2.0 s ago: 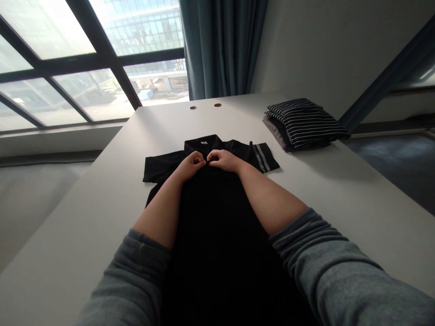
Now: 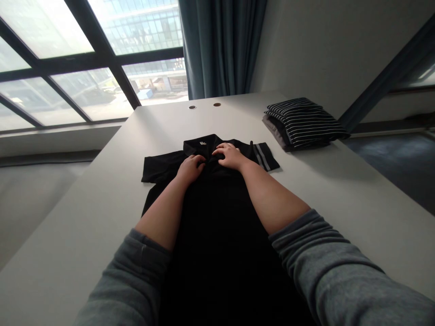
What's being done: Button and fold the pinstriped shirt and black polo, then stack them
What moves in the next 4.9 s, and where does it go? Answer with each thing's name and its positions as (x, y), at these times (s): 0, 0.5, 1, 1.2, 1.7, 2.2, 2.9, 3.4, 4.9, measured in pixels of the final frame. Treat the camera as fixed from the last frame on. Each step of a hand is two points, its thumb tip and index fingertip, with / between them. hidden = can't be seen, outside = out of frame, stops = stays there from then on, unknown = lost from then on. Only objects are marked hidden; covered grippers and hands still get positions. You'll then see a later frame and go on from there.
left hand: (203, 165)/(206, 161) (202, 158)/(202, 159) (203, 156)/(203, 158) (203, 157)/(203, 160) (204, 157)/(203, 161) (208, 158)/(205, 162) (207, 162)/(205, 160) (204, 159)/(203, 160) (204, 158)/(203, 159)
right hand: (219, 160)/(212, 155) (213, 155)/(209, 155) (209, 158)/(206, 162) (207, 159)/(204, 163) (209, 159)/(205, 161) (209, 158)/(205, 160) (210, 159)/(206, 159) stops

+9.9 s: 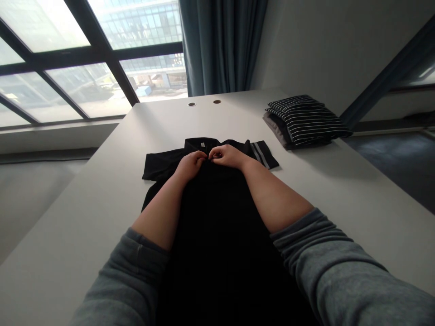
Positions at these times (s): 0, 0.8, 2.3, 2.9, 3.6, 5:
right hand: (215, 161)/(210, 161) (222, 162)/(217, 163) (214, 157)/(209, 158) (212, 154)/(208, 153) (210, 154)/(207, 154) (215, 160)/(209, 159)

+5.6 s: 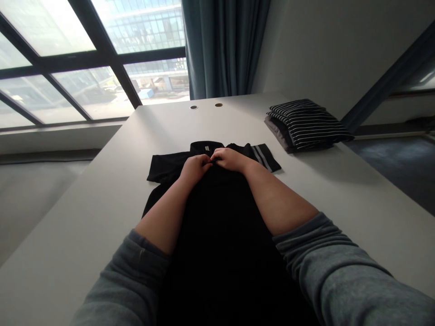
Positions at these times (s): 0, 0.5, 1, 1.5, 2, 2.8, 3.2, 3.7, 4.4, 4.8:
left hand: (210, 165)/(210, 165) (209, 163)/(208, 164) (208, 163)/(209, 162) (209, 162)/(211, 162) (209, 164)/(208, 164) (208, 159)/(207, 160) (206, 158)/(205, 161) (207, 157)/(206, 160) (215, 161)/(208, 162) (212, 160)/(206, 161)
right hand: (217, 162)/(209, 163) (213, 162)/(209, 162) (213, 161)/(208, 160) (214, 160)/(209, 160) (213, 162)/(209, 163) (212, 160)/(210, 158) (211, 161)/(209, 158) (209, 157)/(210, 155) stops

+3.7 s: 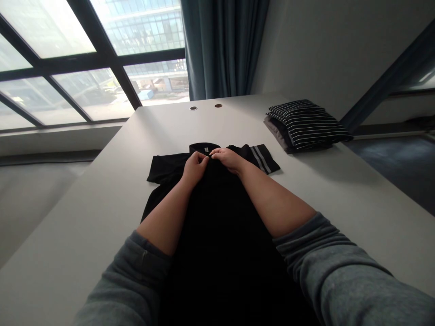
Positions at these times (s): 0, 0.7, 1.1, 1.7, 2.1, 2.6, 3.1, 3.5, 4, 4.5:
left hand: (207, 158)/(206, 161) (214, 162)/(208, 163) (211, 161)/(206, 162) (210, 159)/(205, 160) (205, 166)/(205, 151) (202, 159)/(201, 153) (200, 157)/(200, 155) (194, 160)/(196, 156) (198, 157)/(199, 152) (201, 159)/(202, 156)
right hand: (209, 158)/(209, 156) (212, 159)/(212, 159) (211, 157)/(210, 156) (211, 161)/(210, 156) (221, 158)/(216, 156) (219, 156)/(218, 154) (216, 155)/(214, 155) (221, 155)/(218, 154) (210, 164)/(206, 168) (211, 159)/(206, 161)

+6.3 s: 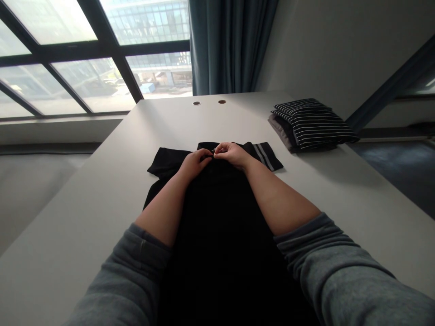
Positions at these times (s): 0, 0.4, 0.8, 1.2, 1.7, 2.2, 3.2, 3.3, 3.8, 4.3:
left hand: (210, 159)/(213, 156) (210, 160)/(212, 157) (210, 159)/(209, 157) (210, 158)/(206, 156) stops

